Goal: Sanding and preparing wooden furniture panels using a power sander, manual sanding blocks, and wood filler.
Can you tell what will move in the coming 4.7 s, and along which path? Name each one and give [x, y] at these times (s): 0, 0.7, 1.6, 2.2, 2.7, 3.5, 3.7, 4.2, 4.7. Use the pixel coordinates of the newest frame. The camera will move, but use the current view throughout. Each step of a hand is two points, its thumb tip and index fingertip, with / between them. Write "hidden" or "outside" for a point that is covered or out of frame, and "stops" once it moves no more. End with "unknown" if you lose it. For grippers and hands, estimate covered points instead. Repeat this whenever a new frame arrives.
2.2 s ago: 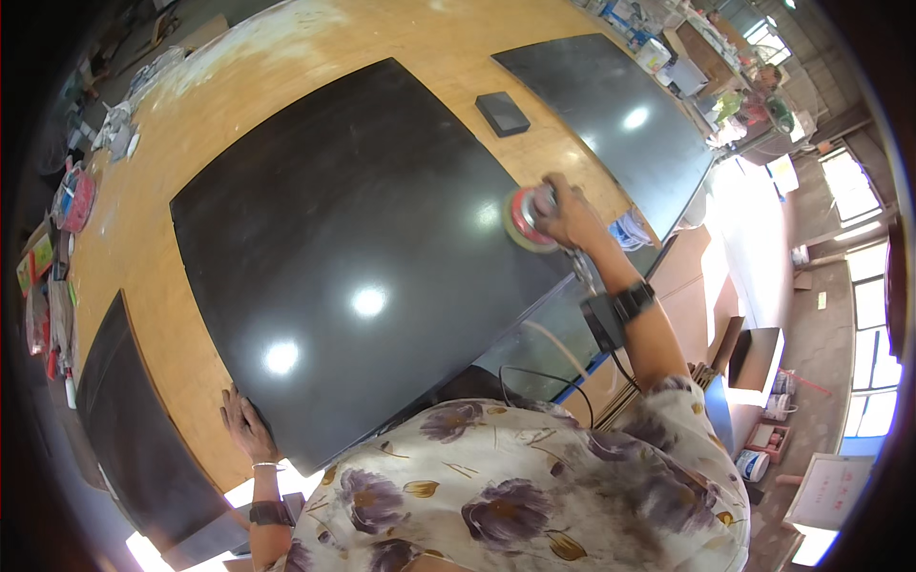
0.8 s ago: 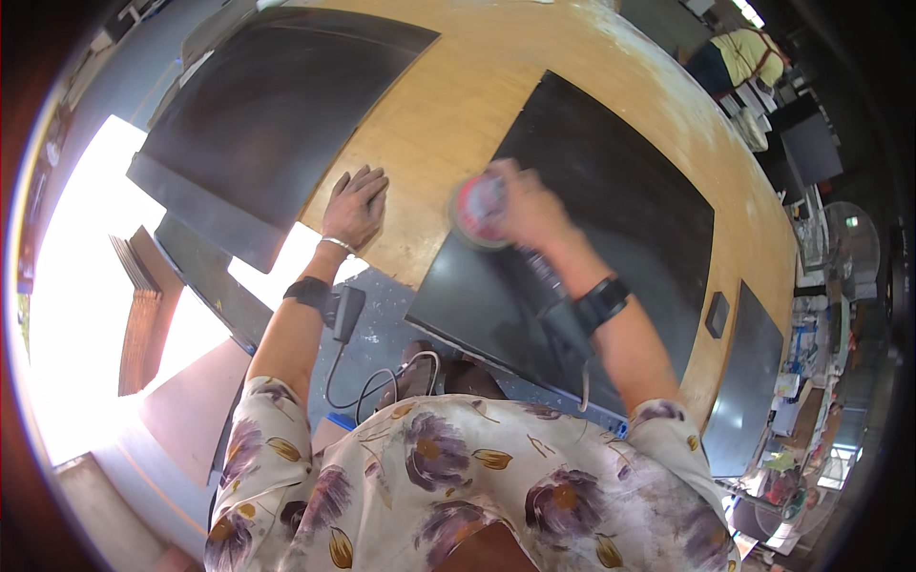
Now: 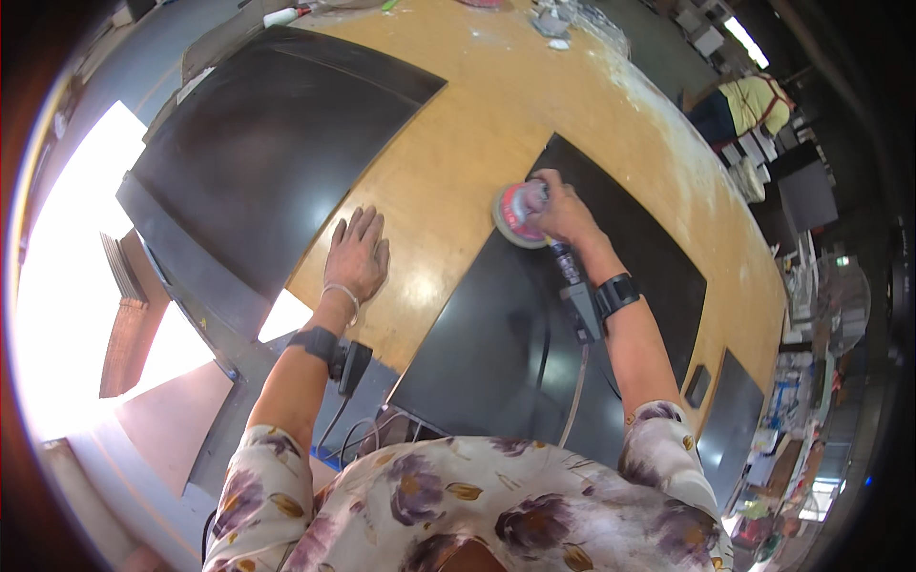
red pneumatic orbital sander: [524, 213] [537, 174] [563, 155] [658, 247] [625, 205] [533, 177] [536, 158] [593, 174] [692, 294]
right hand: [528, 220]/[539, 174] [544, 176]/[553, 139] [568, 149]/[582, 125] [664, 240]/[685, 230] [632, 195]/[649, 182] [540, 186]/[544, 145] [541, 161]/[548, 126] [602, 168]/[616, 150] [701, 291]/[718, 289]

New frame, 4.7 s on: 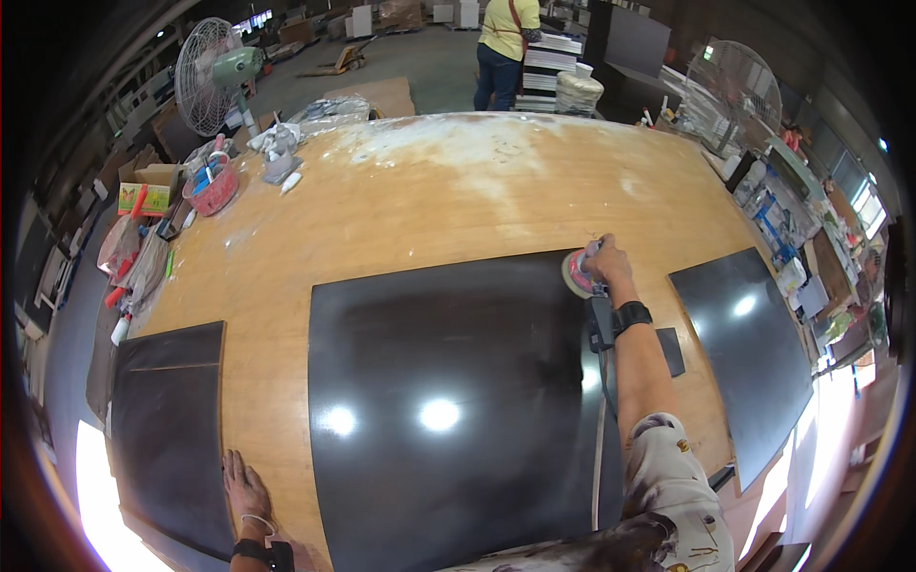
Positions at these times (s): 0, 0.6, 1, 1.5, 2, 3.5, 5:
red pneumatic orbital sander: [582, 270] [410, 329] [573, 269] [586, 271] [376, 302] [586, 343] [616, 385]
left hand: [248, 469]/[234, 453] [323, 399]/[287, 390] [328, 402]/[292, 392] [331, 405]/[295, 394] [331, 407]/[295, 395] [322, 414]/[307, 392] [303, 414]/[294, 393]
right hand: [587, 259]/[606, 236] [388, 322]/[394, 293] [577, 260]/[587, 233] [593, 261]/[605, 236] [363, 306]/[362, 267] [589, 336]/[607, 308] [625, 383]/[634, 349]

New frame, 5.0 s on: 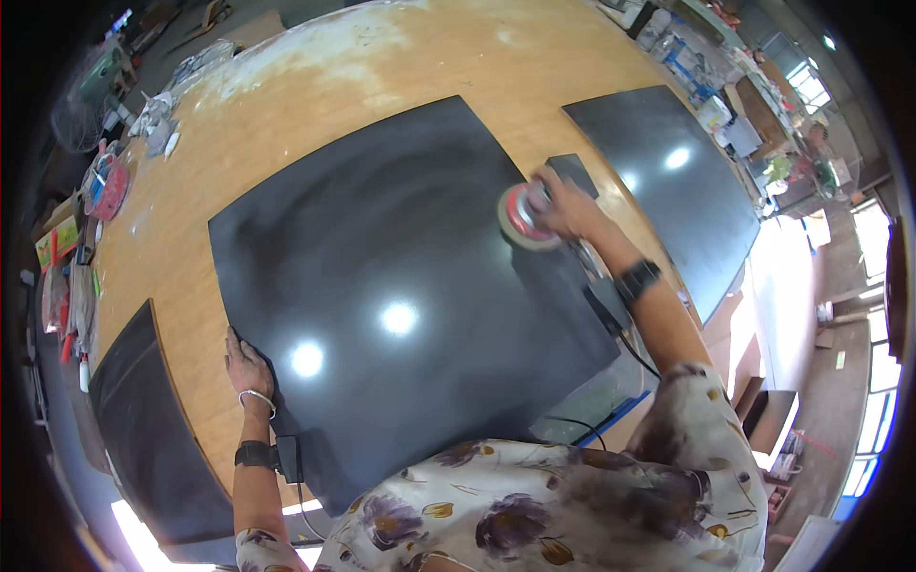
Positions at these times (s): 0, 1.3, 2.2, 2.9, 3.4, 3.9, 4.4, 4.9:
red pneumatic orbital sander: [528, 216] [566, 314] [327, 358] [348, 172] [285, 347] [249, 239] [230, 223] [327, 340]
left hand: [242, 343]/[229, 327] [244, 339]/[230, 323] [243, 343]/[232, 327] [257, 407]/[238, 390] [254, 408]/[235, 391] [260, 407]/[239, 389] [264, 406]/[245, 391] [249, 398]/[234, 382]
right hand: [537, 211]/[538, 176] [583, 318]/[580, 277] [339, 361]/[313, 325] [345, 167]/[340, 130] [307, 356]/[264, 329] [250, 237]/[227, 208] [227, 223]/[213, 195] [345, 356]/[305, 315]

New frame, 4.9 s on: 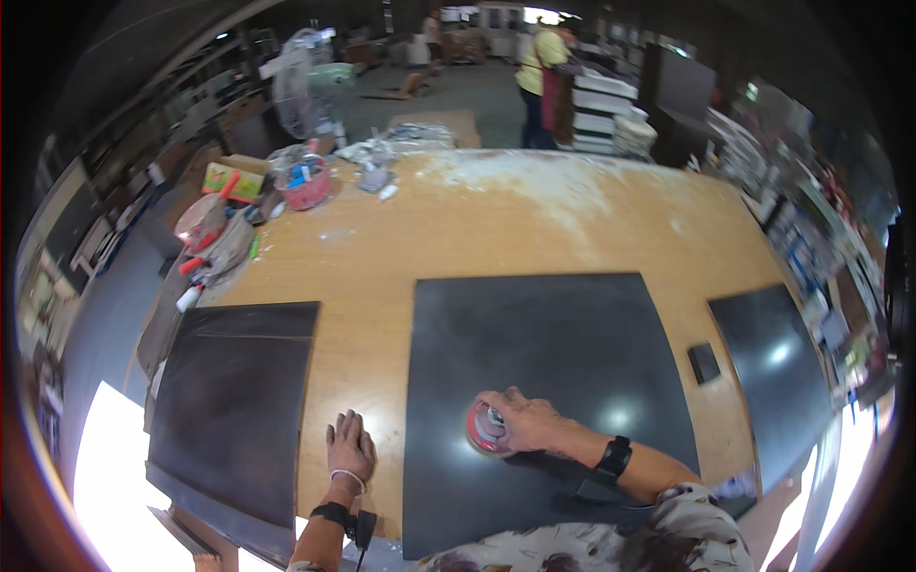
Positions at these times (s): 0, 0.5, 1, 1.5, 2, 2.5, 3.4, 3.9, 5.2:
red pneumatic orbital sander: [490, 425] [728, 435] [736, 414] stops
dark sanding block: [703, 363] [703, 363] [703, 363] [680, 376] [467, 551] [638, 491] [716, 457] [685, 377] [660, 323]
left hand: [365, 436]/[357, 416] [363, 438]/[355, 425] [379, 501]/[355, 488] [396, 507]/[371, 496] [363, 546]/[389, 519] [400, 526]/[383, 507] [495, 437]/[473, 408] [555, 411]/[537, 381] [559, 385]/[536, 360]
right hand: [498, 442]/[482, 398] [727, 446]/[750, 409] [698, 385]/[719, 348] [680, 391]/[684, 361] [478, 557]/[455, 535] [618, 504]/[632, 471] [699, 468]/[721, 439] [658, 389]/[675, 360] [639, 338]/[652, 310]

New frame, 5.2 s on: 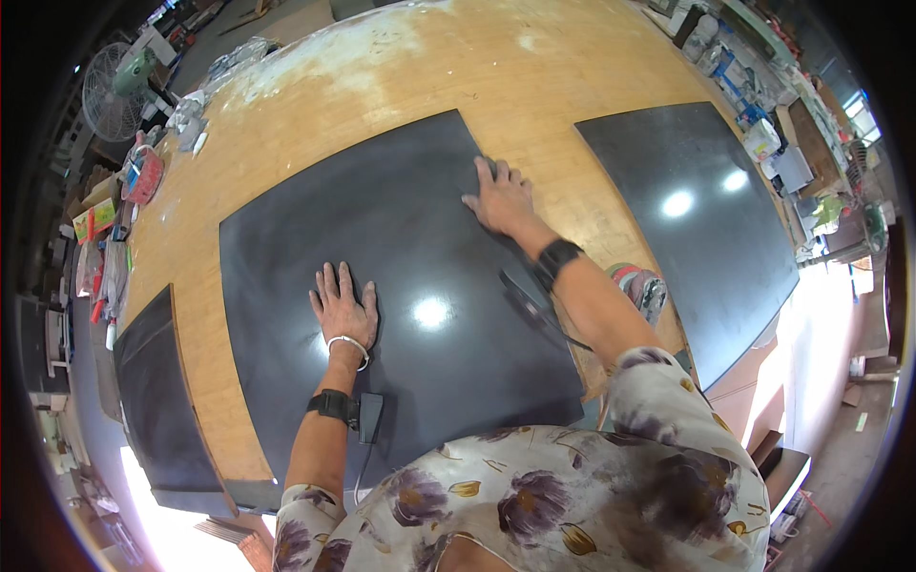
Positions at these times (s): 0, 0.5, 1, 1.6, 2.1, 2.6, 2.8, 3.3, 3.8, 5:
dark sanding block: [487, 174] [485, 202] [397, 121] [391, 123] [335, 233] [412, 257] stops
large black square panel: [394, 286] [394, 286] [394, 286] [394, 286] [394, 286] [394, 286] [373, 289] [374, 284] [375, 284] [385, 284]
left hand: [369, 286]/[339, 265] [369, 309]/[343, 274] [367, 318]/[345, 283] [363, 317]/[343, 284] [367, 294]/[351, 266] [234, 351]/[227, 350] [231, 355]/[225, 353] [231, 353]/[225, 352] [231, 353]/[225, 352] [240, 342]/[233, 342]
right hand: [468, 199]/[481, 158] [475, 239]/[480, 189] [387, 149]/[402, 115] [381, 149]/[399, 118] [353, 249]/[354, 202] [474, 142]/[477, 125] [454, 137]/[459, 120] [460, 141]/[468, 124] [463, 146]/[470, 129] [477, 136]/[483, 117]

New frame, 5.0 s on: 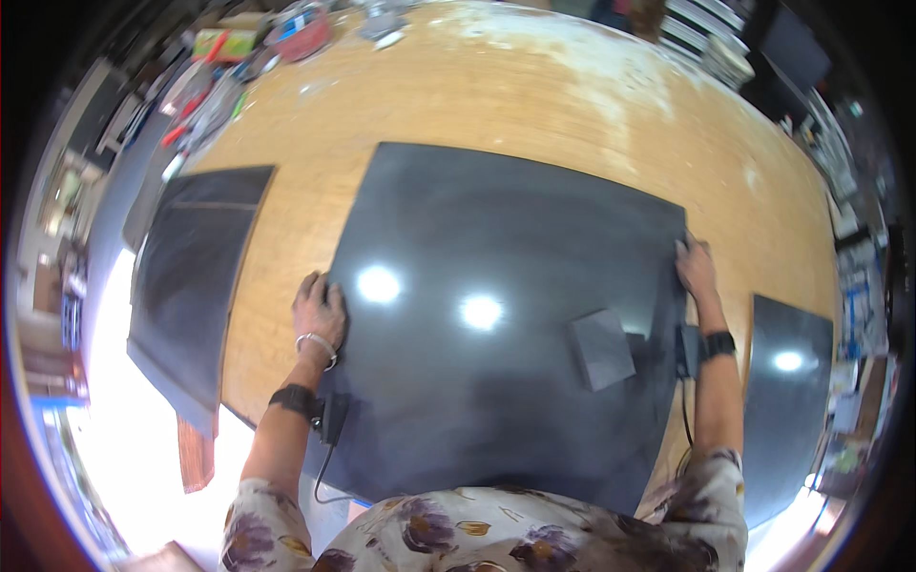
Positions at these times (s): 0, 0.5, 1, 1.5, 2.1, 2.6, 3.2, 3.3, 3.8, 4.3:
dark sanding block: [603, 349] [610, 261] [336, 172] [369, 201] [567, 229] [637, 324] [466, 499] [575, 514] [459, 517] [470, 528]
left hand: [334, 286]/[322, 276] [347, 292]/[333, 279] [351, 301]/[337, 283] [338, 281]/[315, 264] [322, 278]/[314, 264] [327, 261]/[322, 250] [323, 371]/[317, 340] [317, 386]/[311, 357] [343, 400]/[344, 365] [371, 421]/[396, 396]
right hand: [674, 244]/[685, 228] [605, 270]/[635, 227] [348, 186]/[348, 152] [375, 215]/[381, 183] [543, 232]/[568, 200] [605, 314]/[637, 281] [460, 474]/[477, 448] [570, 481]/[608, 467] [417, 487]/[432, 467] [451, 474]/[494, 475]

